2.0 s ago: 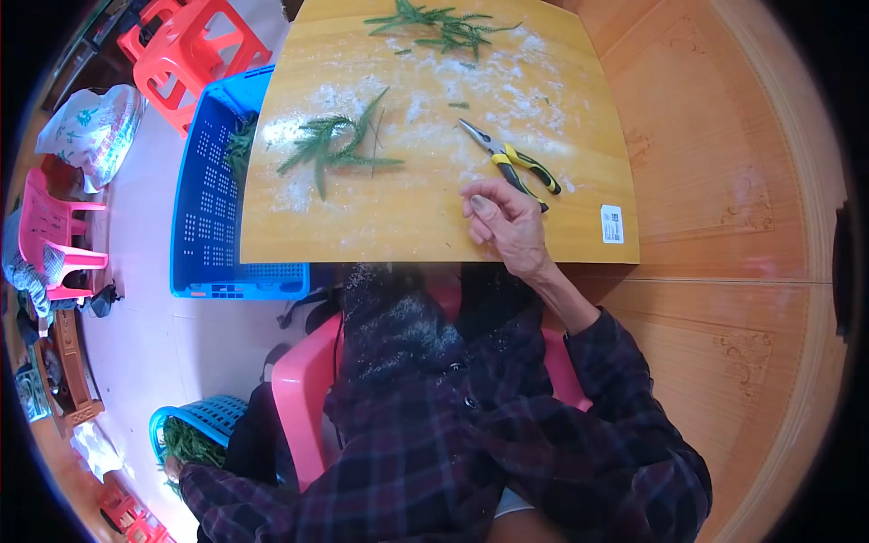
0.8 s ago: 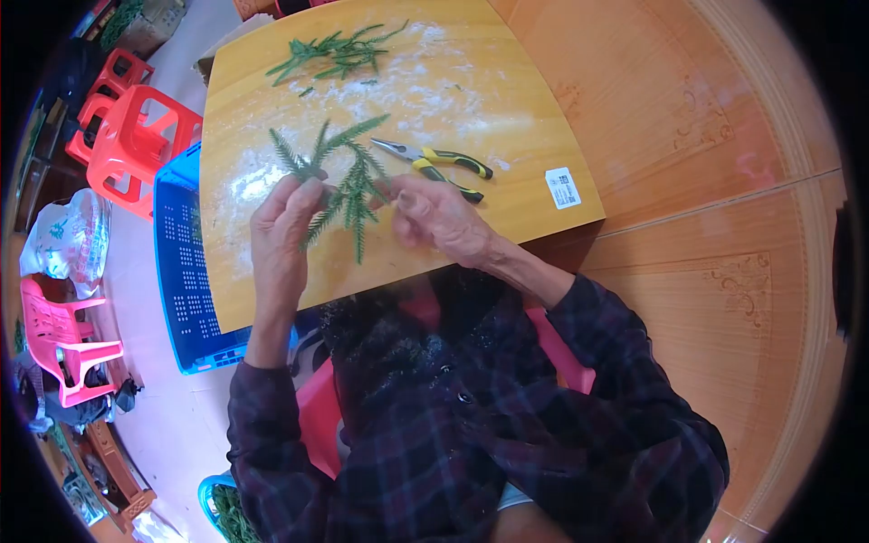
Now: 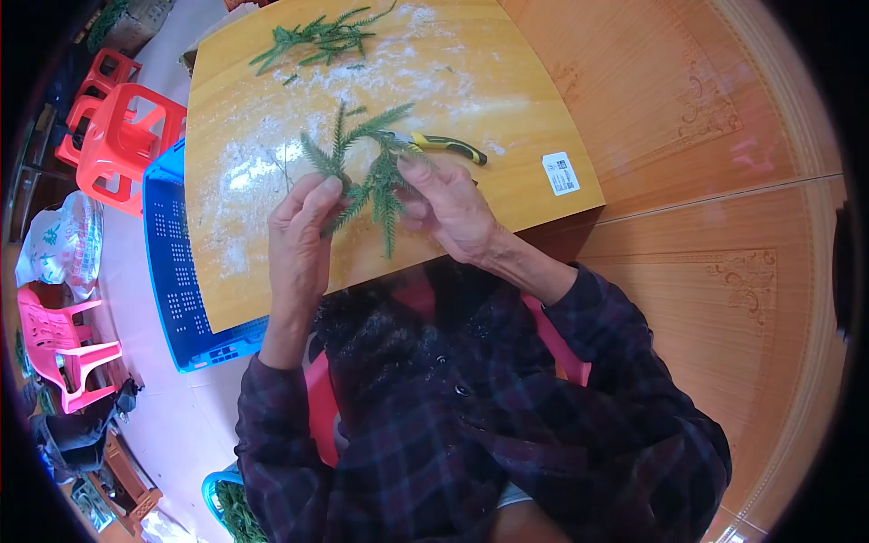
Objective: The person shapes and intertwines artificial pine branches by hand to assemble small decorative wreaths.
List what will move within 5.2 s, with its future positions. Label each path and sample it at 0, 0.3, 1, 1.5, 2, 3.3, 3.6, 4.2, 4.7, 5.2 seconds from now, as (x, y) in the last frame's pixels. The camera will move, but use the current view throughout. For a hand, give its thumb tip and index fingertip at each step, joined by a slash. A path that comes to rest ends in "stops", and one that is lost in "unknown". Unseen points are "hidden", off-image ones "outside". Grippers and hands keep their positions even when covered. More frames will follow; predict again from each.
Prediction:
small artificial pine wreath: (360, 174) (365, 174) (376, 181) (371, 182) (393, 159) hidden hidden (386, 158) (384, 166) (377, 161)
left hand: (330, 186)/(340, 183) (340, 189)/(343, 176) (357, 200)/(362, 191) (356, 197)/(357, 186) (335, 186)/(295, 138) (510, 125)/(505, 105) (633, 162)/(638, 134) (706, 398)/(711, 359) (320, 183)/(339, 167) (360, 179)/(367, 161)
right hand: (403, 164)/(380, 169) (392, 192)/(375, 165) (404, 184)/(390, 168) (387, 204)/(389, 193) (408, 174)/(412, 174) (418, 177)/(413, 169) (424, 173)/(419, 167) (408, 178)/(405, 168) (421, 161)/(398, 160) (404, 176)/(383, 159)

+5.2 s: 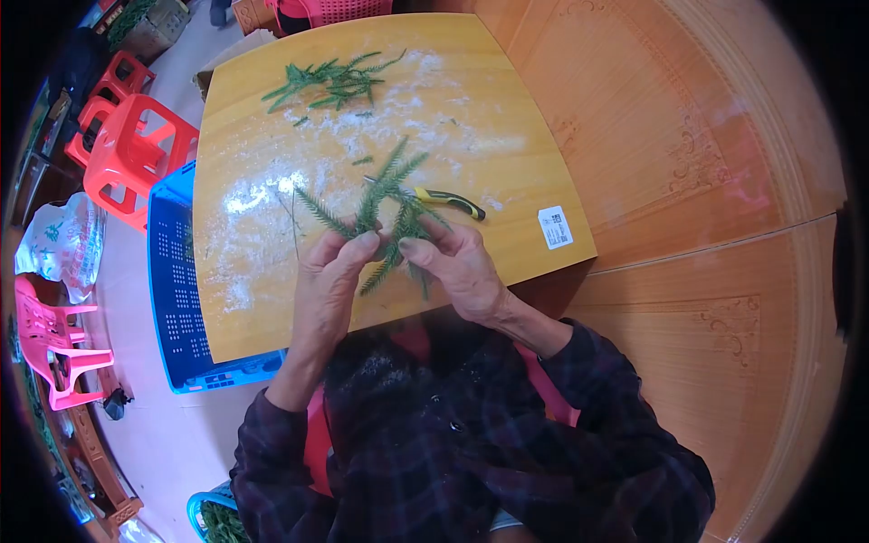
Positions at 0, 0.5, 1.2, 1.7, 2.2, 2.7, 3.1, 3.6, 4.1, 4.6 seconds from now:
small artificial pine wreath: (383, 220) (369, 248) (378, 222) (373, 231) (371, 226) (376, 232) (377, 230) (381, 252) (391, 239) (387, 243)
left hand: (367, 238)/(373, 219) (380, 241)/(376, 210) (364, 233)/(371, 223) (351, 221)/(366, 211) (331, 220)/(348, 222) (344, 225)/(364, 227) (340, 224)/(360, 223) (363, 244)/(366, 225) (368, 242)/(371, 229) (345, 250)/(355, 226)
right hand: (407, 238)/(388, 218) (394, 273)/(386, 242) (425, 222)/(404, 222) (413, 237)/(400, 226) (420, 229)/(403, 229) (414, 221)/(396, 222) (405, 239)/(396, 228) (406, 253)/(391, 232) (410, 243)/(393, 235) (406, 253)/(396, 268)

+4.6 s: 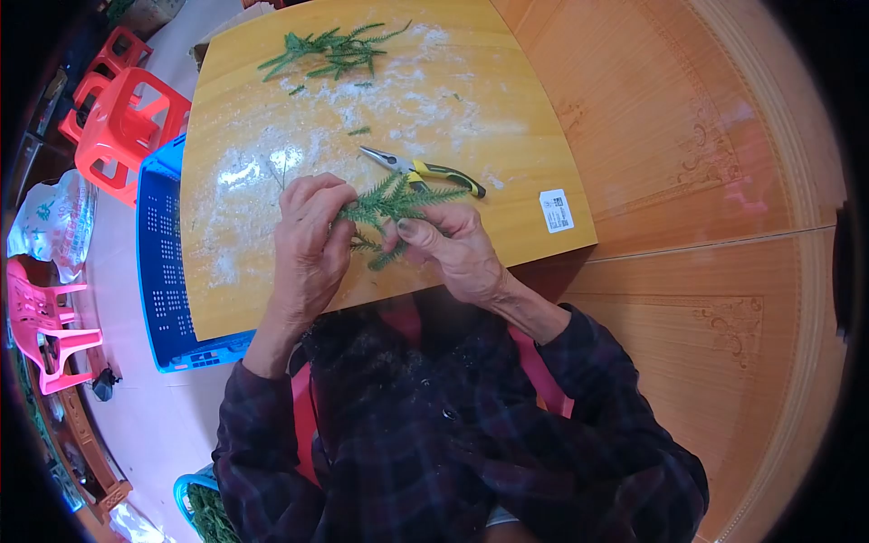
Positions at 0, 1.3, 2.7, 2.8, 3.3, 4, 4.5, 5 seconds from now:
small artificial pine wreath: (383, 214) (381, 224) (399, 222) (399, 224) (396, 232) (391, 235) (382, 234) (380, 241)
left hand: (336, 222)/(349, 195) (366, 223)/(372, 209) (381, 228)/(389, 224) (381, 227)/(389, 224) (372, 246)/(384, 217) (370, 225)/(378, 222) (362, 223)/(369, 221) (370, 229)/(381, 229)
right hand: (403, 226)/(391, 242) (412, 232)/(394, 231) (418, 221)/(417, 194) (420, 226)/(410, 198) (437, 196)/(412, 192) (427, 208)/(422, 176) (416, 211)/(416, 181) (409, 220)/(407, 194)

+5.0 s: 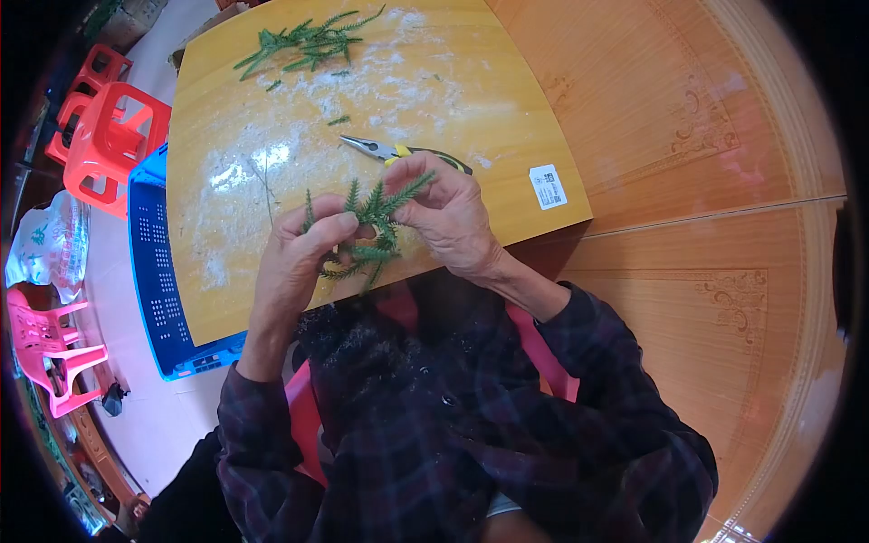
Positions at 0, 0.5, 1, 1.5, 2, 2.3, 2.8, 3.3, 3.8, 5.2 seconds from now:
small artificial pine wreath: (363, 231) (357, 222) (339, 238) (320, 251) (327, 266) (332, 259) (332, 262) (339, 257) (335, 257) (314, 235)
left hand: (351, 219)/(363, 218) (343, 212)/(353, 203) (321, 228)/(335, 213) (298, 255)/(311, 236) (309, 261)/(322, 251) (313, 257)/(325, 250) (313, 254)/(323, 251) (325, 261)/(335, 262) (321, 260)/(334, 254) (297, 236)/(306, 218)
right hand: (390, 207)/(387, 180) (374, 205)/(365, 200) (353, 224)/(328, 212) (338, 234)/(321, 233) (345, 246)/(331, 234) (344, 247)/(332, 229) (347, 249)/(333, 241) (352, 243)/(337, 234) (349, 231)/(341, 231) (324, 210)/(321, 209)

